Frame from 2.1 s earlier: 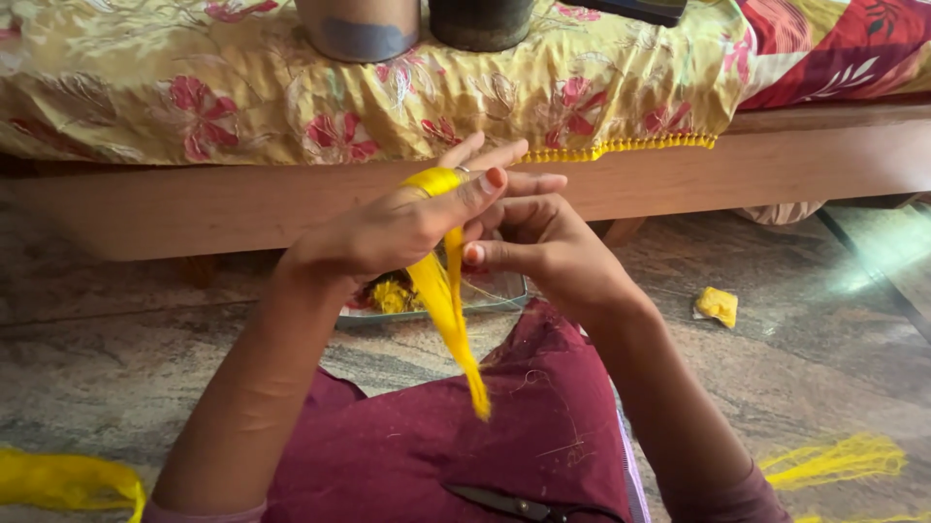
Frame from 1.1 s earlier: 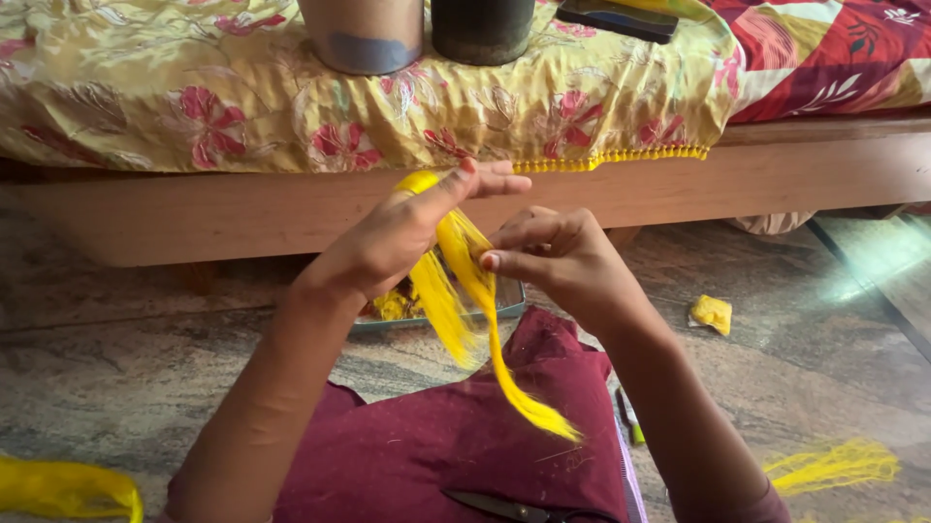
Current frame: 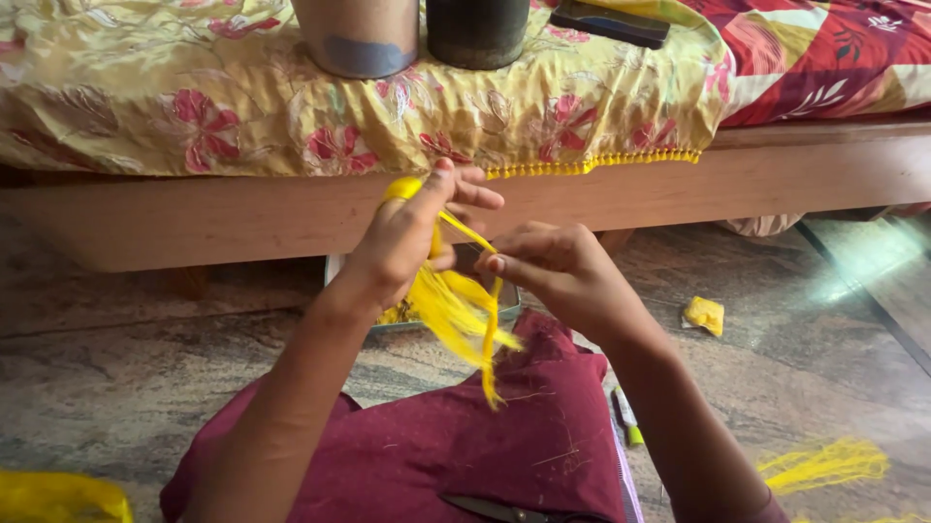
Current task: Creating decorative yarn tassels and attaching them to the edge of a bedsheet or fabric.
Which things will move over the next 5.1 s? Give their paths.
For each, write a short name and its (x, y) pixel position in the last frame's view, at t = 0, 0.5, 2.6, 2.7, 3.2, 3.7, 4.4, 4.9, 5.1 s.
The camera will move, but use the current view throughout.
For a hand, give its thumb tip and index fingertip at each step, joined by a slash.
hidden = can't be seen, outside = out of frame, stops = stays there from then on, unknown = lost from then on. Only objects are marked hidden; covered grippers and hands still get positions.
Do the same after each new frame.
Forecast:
thick yellow thread bundle: (436, 283) (451, 306) hidden hidden hidden hidden (409, 334) (309, 444) (272, 484)
thin yellow thread strand: (493, 298) (493, 318) hidden hidden outside outside (738, 509) stops
left hand: (439, 162)/(480, 176) (469, 189)/(512, 241) unknown
right hand: (492, 268)/(482, 268) (541, 444)/(471, 414) unknown

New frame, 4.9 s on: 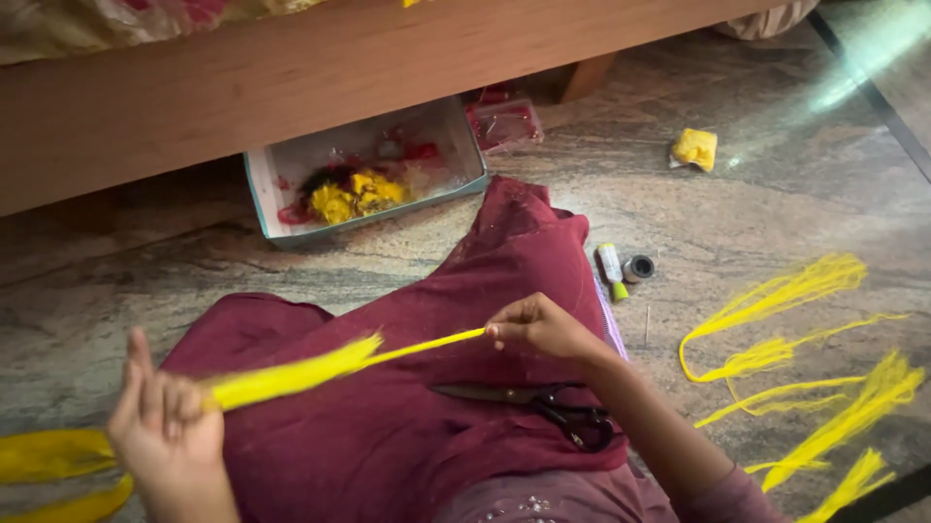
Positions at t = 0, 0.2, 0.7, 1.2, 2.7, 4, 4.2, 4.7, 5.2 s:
thick yellow thread bundle: (255, 388) (232, 430) (259, 514) (258, 519) outside outside outside outside outside
black-handled scissors: (531, 398) (531, 398) (531, 398) (531, 398) (564, 413) (547, 436) (550, 432) (535, 434) (535, 434)
left hand: (127, 367)/(133, 335) (185, 459)/(244, 439) (364, 336)/(365, 315) (482, 344)/(469, 334) (333, 284)/(332, 287) (379, 299)/(377, 301) (382, 300)/(381, 301) (398, 311)/(399, 310) (485, 342)/(490, 341)
right hand: (495, 331)/(488, 335) (493, 322)/(485, 323) (466, 334)/(459, 337) (483, 342)/(474, 343) (603, 439)/(607, 423) (555, 476)/(578, 468) (585, 477)/(585, 445) (500, 369)/(494, 357) (536, 302)/(533, 306)

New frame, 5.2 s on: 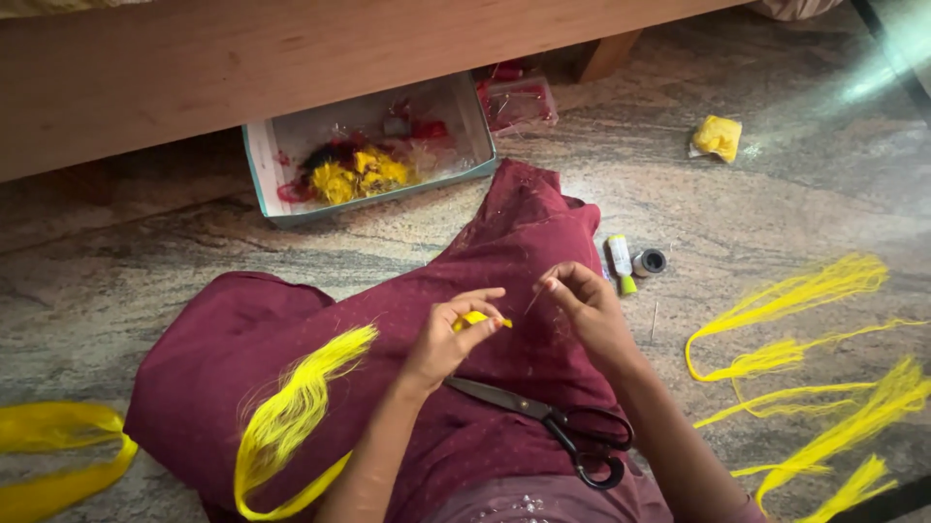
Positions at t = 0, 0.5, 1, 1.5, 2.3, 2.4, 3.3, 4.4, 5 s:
thick yellow thread bundle: (250, 501) (248, 495) (250, 493) (259, 478) (256, 477) (257, 476) (249, 483) stops
metal needle: (535, 296) (531, 270) hidden hidden (492, 297) (492, 297) (449, 301) hidden hidden
left hand: (494, 320)/(498, 319) (472, 295)/(479, 293) (429, 268)/(433, 264) (425, 282)/(430, 278) (443, 291)/(452, 288) (443, 292)/(451, 288) (410, 279)/(421, 276) (422, 289)/(431, 286) (362, 274)/(410, 283)
right hand: (547, 282)/(544, 285) (540, 293)/(544, 287) (459, 361)/(450, 364) (480, 336)/(477, 337) (478, 295)/(482, 299) (477, 297)/(478, 300) (441, 297)/(440, 301) (441, 303)/(434, 264) (438, 278)/(437, 273)

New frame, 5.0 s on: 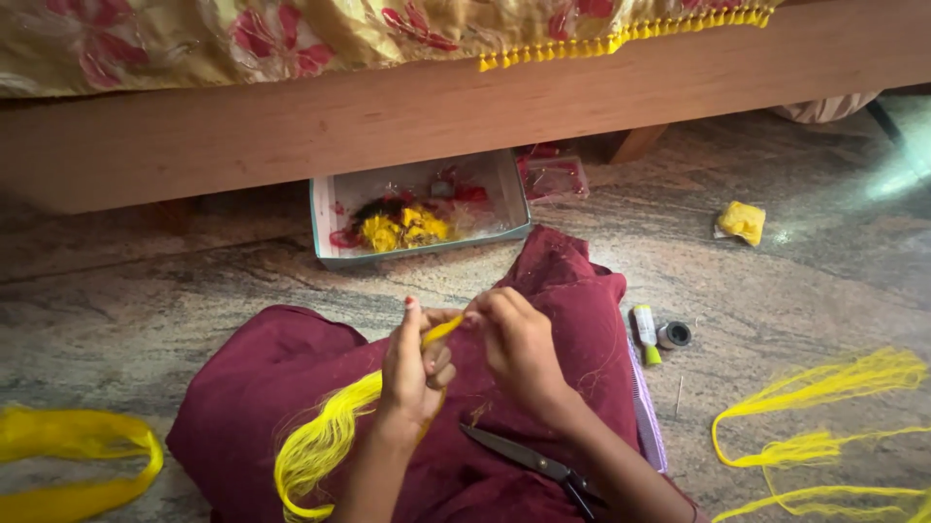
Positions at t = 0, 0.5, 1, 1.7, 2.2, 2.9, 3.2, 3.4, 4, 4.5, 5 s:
metal needle: hidden (484, 349) (482, 349) (487, 346) (491, 344) (496, 347) (498, 349) (502, 347) (492, 317) (483, 329) (474, 330)
left hand: (408, 305)/(450, 317) (477, 331)/(480, 310) (468, 318)/(472, 317) (466, 300)/(484, 298) (485, 315)/(482, 303) (450, 284)/(473, 298) (458, 293)/(480, 310) (473, 307)/(474, 315) (453, 302)/(453, 287) (466, 329)/(462, 320) (446, 324)/(459, 327)
right hand: (480, 314)/(479, 309) (481, 312)/(475, 318) (482, 328)/(470, 306) (494, 307)/(486, 307) (499, 299)/(492, 303) (490, 302)/(482, 298) (494, 315)/(487, 315) (498, 305)/(489, 310) (502, 330)/(492, 327) (501, 347)/(491, 322) (490, 349)/(481, 323)

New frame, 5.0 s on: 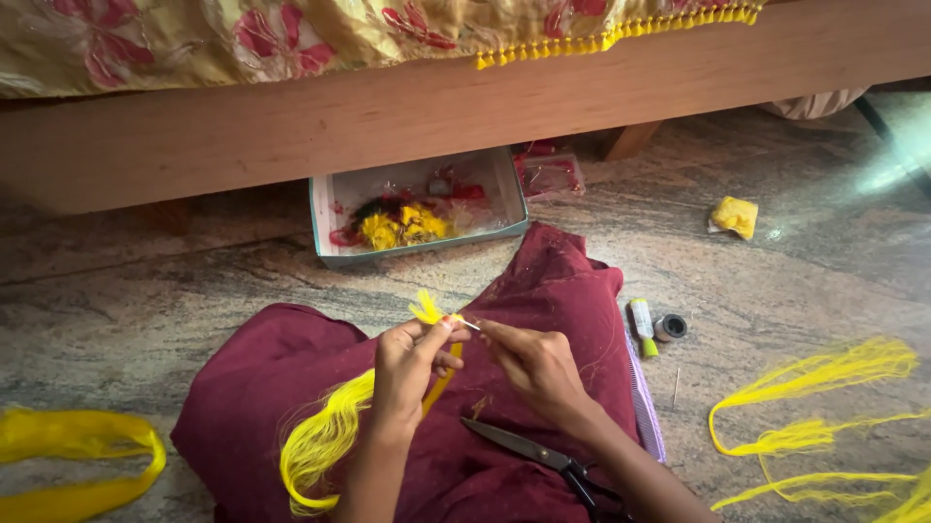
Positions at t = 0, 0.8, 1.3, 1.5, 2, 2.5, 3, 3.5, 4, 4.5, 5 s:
thick yellow thread bundle: (291, 487) (335, 429) (336, 422) (470, 295) (529, 159) (566, 179) (514, 270) (536, 233) (548, 221) (559, 235) (544, 229)
metal needle: (474, 327) (480, 312) (483, 292) (506, 257) (553, 131) (611, 111) (559, 215) (562, 158) (580, 128) (572, 131) (566, 137)
left hand: (446, 321)/(459, 324) (447, 312)/(445, 303) (450, 325)/(447, 320) (439, 348)/(442, 346) (470, 304)/(477, 299) (501, 253)/(504, 239) (526, 222)/(541, 210) (540, 182)/(551, 165) (532, 163)/(530, 156) (549, 181)/(555, 145) (549, 165)/(551, 155)
right hand: (490, 345)/(480, 319) (495, 328)/(489, 309) (500, 309)/(495, 290) (522, 275)/(509, 267) (580, 141)/(569, 132) (651, 123)/(634, 109) (580, 209)/(579, 198) (579, 131)/(578, 127) (581, 98)/(582, 105) (579, 114)/(574, 111) (577, 109)/(572, 111)

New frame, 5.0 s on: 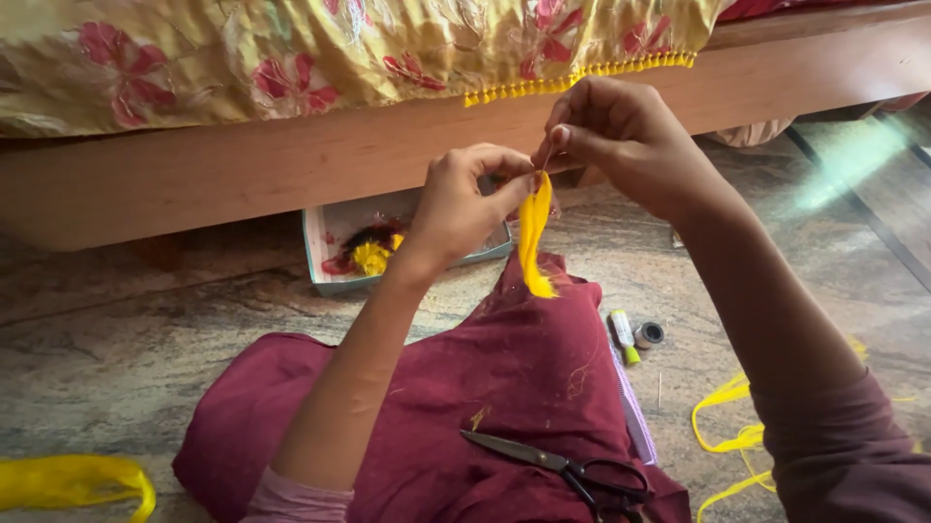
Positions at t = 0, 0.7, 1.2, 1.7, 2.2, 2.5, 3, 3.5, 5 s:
thick yellow thread bundle: (532, 232) (552, 242) (591, 239) (590, 276) (530, 335) (510, 336) (512, 336) (508, 339) (506, 341)
metal needle: (548, 154) (566, 170) (625, 123) (541, 244) (464, 343) (451, 336) hidden hidden hidden
purple comb: (636, 415) (636, 415) (636, 415) (608, 361) (536, 308) (584, 283) (491, 323) (546, 287) (536, 282)
left hand: (534, 178)/(534, 170) (558, 190)/(551, 171) (616, 153)/(624, 149) (536, 267)/(544, 271) (460, 358)/(469, 359) (447, 348)/(454, 339) (434, 367)/(432, 360) (430, 368)/(427, 363) (429, 370)/(426, 370)
right hand: (556, 130)/(552, 132) (570, 158)/(567, 149) (618, 337)/(621, 343) (596, 401)/(610, 396) (562, 361)/(564, 346) (591, 333)/(592, 318) (526, 370)/(516, 353) (580, 344)/(574, 320) (573, 333)/(566, 315)

